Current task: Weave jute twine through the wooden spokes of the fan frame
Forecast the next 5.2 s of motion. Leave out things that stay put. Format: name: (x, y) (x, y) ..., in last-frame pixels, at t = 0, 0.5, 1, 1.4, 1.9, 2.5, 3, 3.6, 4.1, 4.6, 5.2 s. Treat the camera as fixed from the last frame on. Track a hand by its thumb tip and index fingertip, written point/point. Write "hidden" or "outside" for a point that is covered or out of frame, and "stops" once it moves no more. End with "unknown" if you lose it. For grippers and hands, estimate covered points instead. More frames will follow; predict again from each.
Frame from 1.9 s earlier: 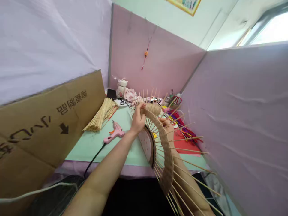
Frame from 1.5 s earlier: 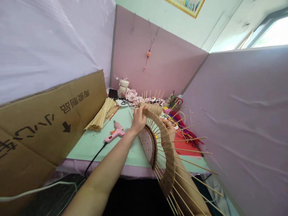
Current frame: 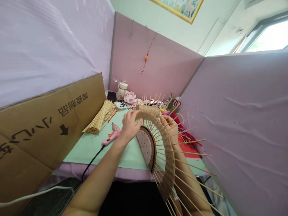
pink hot glue gun: (115, 134) (116, 134) (117, 122) (133, 119) (136, 118) (136, 119) (136, 118) (118, 132) stops
strand of jute twine: (159, 116) (159, 116) (159, 116) (158, 117) (158, 116) (158, 116) (158, 116) (159, 117) (159, 117) (162, 110) (161, 98)
left hand: (140, 119)/(139, 111) (112, 139)/(111, 135) (118, 127)/(120, 127) (135, 121)/(136, 127) (137, 120)/(138, 127) (137, 120)/(139, 127) (138, 120)/(138, 128) (117, 138)/(113, 137) (147, 111)/(149, 110) (153, 113)/(153, 116) (153, 113)/(153, 116)
right hand: (161, 116)/(160, 118) (160, 116)/(160, 118) (162, 116)/(161, 119) (161, 117)/(160, 119) (161, 117)/(160, 120) (161, 117)/(160, 120) (161, 118)/(160, 120) (161, 117)/(160, 120) (161, 117)/(160, 119) (163, 111)/(165, 114) (163, 86)/(164, 89)

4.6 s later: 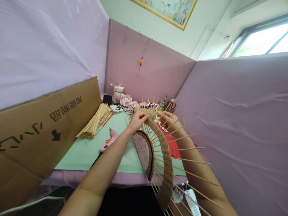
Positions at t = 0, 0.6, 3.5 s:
fan frame with wooden spokes and woven jute band: (157, 150) (157, 148) (151, 142)
strand of jute twine: (157, 113) (156, 101) (157, 134)
left hand: (149, 116)/(148, 118) (148, 116)/(148, 118) (142, 115)/(141, 104)
right hand: (158, 114)/(160, 117) (156, 90)/(158, 92) (155, 133)/(155, 138)

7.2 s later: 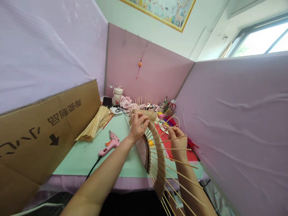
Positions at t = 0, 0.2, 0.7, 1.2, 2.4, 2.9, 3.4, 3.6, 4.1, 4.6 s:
fan frame with wooden spokes and woven jute band: (154, 149) (154, 149) (155, 149) (155, 149) (153, 148) (153, 147) (149, 144) stops
strand of jute twine: (165, 125) (163, 130) (169, 119) (160, 109) hidden hidden hidden (155, 137) (157, 139) (167, 128)
right hand: (168, 128)/(167, 130) (166, 131)/(165, 134) (175, 118)/(175, 120) (166, 104)/(168, 108) unknown

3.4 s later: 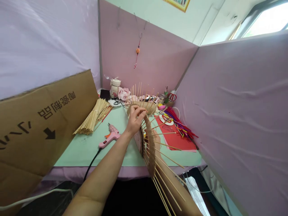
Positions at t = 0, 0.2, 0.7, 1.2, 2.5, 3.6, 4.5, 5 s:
strand of jute twine: hidden (154, 128) (156, 130) (166, 118) (158, 136) (153, 136) (172, 139) (160, 140)
left hand: (144, 111)/(146, 112) (143, 111)/(146, 112) (147, 114)/(146, 112) (147, 114)/(145, 113) (148, 115)/(147, 113) (149, 124)/(150, 123) (150, 123)/(150, 123) (152, 123)/(153, 123)
right hand: (147, 128)/(146, 133) (153, 129)/(152, 133) (158, 131)/(157, 134) (171, 117)/(169, 118) (159, 136)/(159, 138) (153, 138)/(153, 141) (184, 148)/(181, 146) (154, 148)/(155, 153)

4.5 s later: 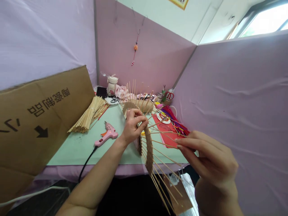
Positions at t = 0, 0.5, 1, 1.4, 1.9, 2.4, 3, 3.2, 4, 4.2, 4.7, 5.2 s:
fan frame with wooden spokes and woven jute band: (144, 135) (147, 132) (147, 132) (145, 132) (144, 131) (142, 127) (141, 126) (142, 126) (139, 126) stops
pink hot glue gun: (109, 133) (109, 133) (109, 133) (109, 133) (109, 133) (109, 133) (110, 133) (110, 133) (116, 128) (117, 130) (122, 130) (123, 128)
strand of jute twine: (167, 137) (157, 139) (157, 133) (152, 136) (149, 129) (148, 126) (150, 123) (150, 124) (147, 122) stops
left hand: (147, 121)/(147, 121) (148, 122)/(149, 121) (149, 121)/(149, 121) (148, 121)/(148, 121) (147, 113)/(147, 114) (139, 117)/(138, 109) (107, 140)/(104, 132) (106, 139)/(104, 133) (110, 133)/(121, 139) (112, 136)/(123, 139) (119, 132)/(127, 139) (121, 132)/(128, 140)
right hand: (179, 146)/(176, 144) (150, 146)/(152, 151) (161, 139)/(157, 137) (151, 140)/(149, 138) (149, 132)/(145, 130) (149, 127)/(145, 125) (152, 125)/(149, 126) (153, 126)/(149, 126) (151, 125)/(148, 124) stops

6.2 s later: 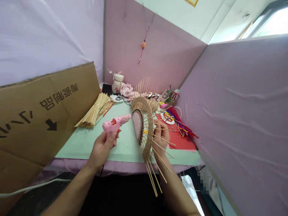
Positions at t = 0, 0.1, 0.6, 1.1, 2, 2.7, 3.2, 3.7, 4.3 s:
strand of jute twine: (154, 121) (154, 121) (153, 121) (153, 124) (156, 130) (169, 139) (174, 145) (159, 132) (159, 133)
left hand: (116, 132)/(118, 134) (114, 129)/(112, 130) (129, 122)/(129, 115) (147, 115)/(152, 116) (154, 126)/(154, 113) (154, 124)/(154, 112) (154, 124)/(155, 112) (155, 125)/(155, 112) (154, 126)/(153, 111)
right hand: (158, 125)/(154, 124) (158, 125)/(155, 124) (157, 125)/(154, 125) (153, 129)/(152, 133) (155, 131)/(152, 135) (178, 146)/(177, 150) (187, 156)/(189, 164) (149, 148)/(150, 155) (154, 147)/(151, 149)

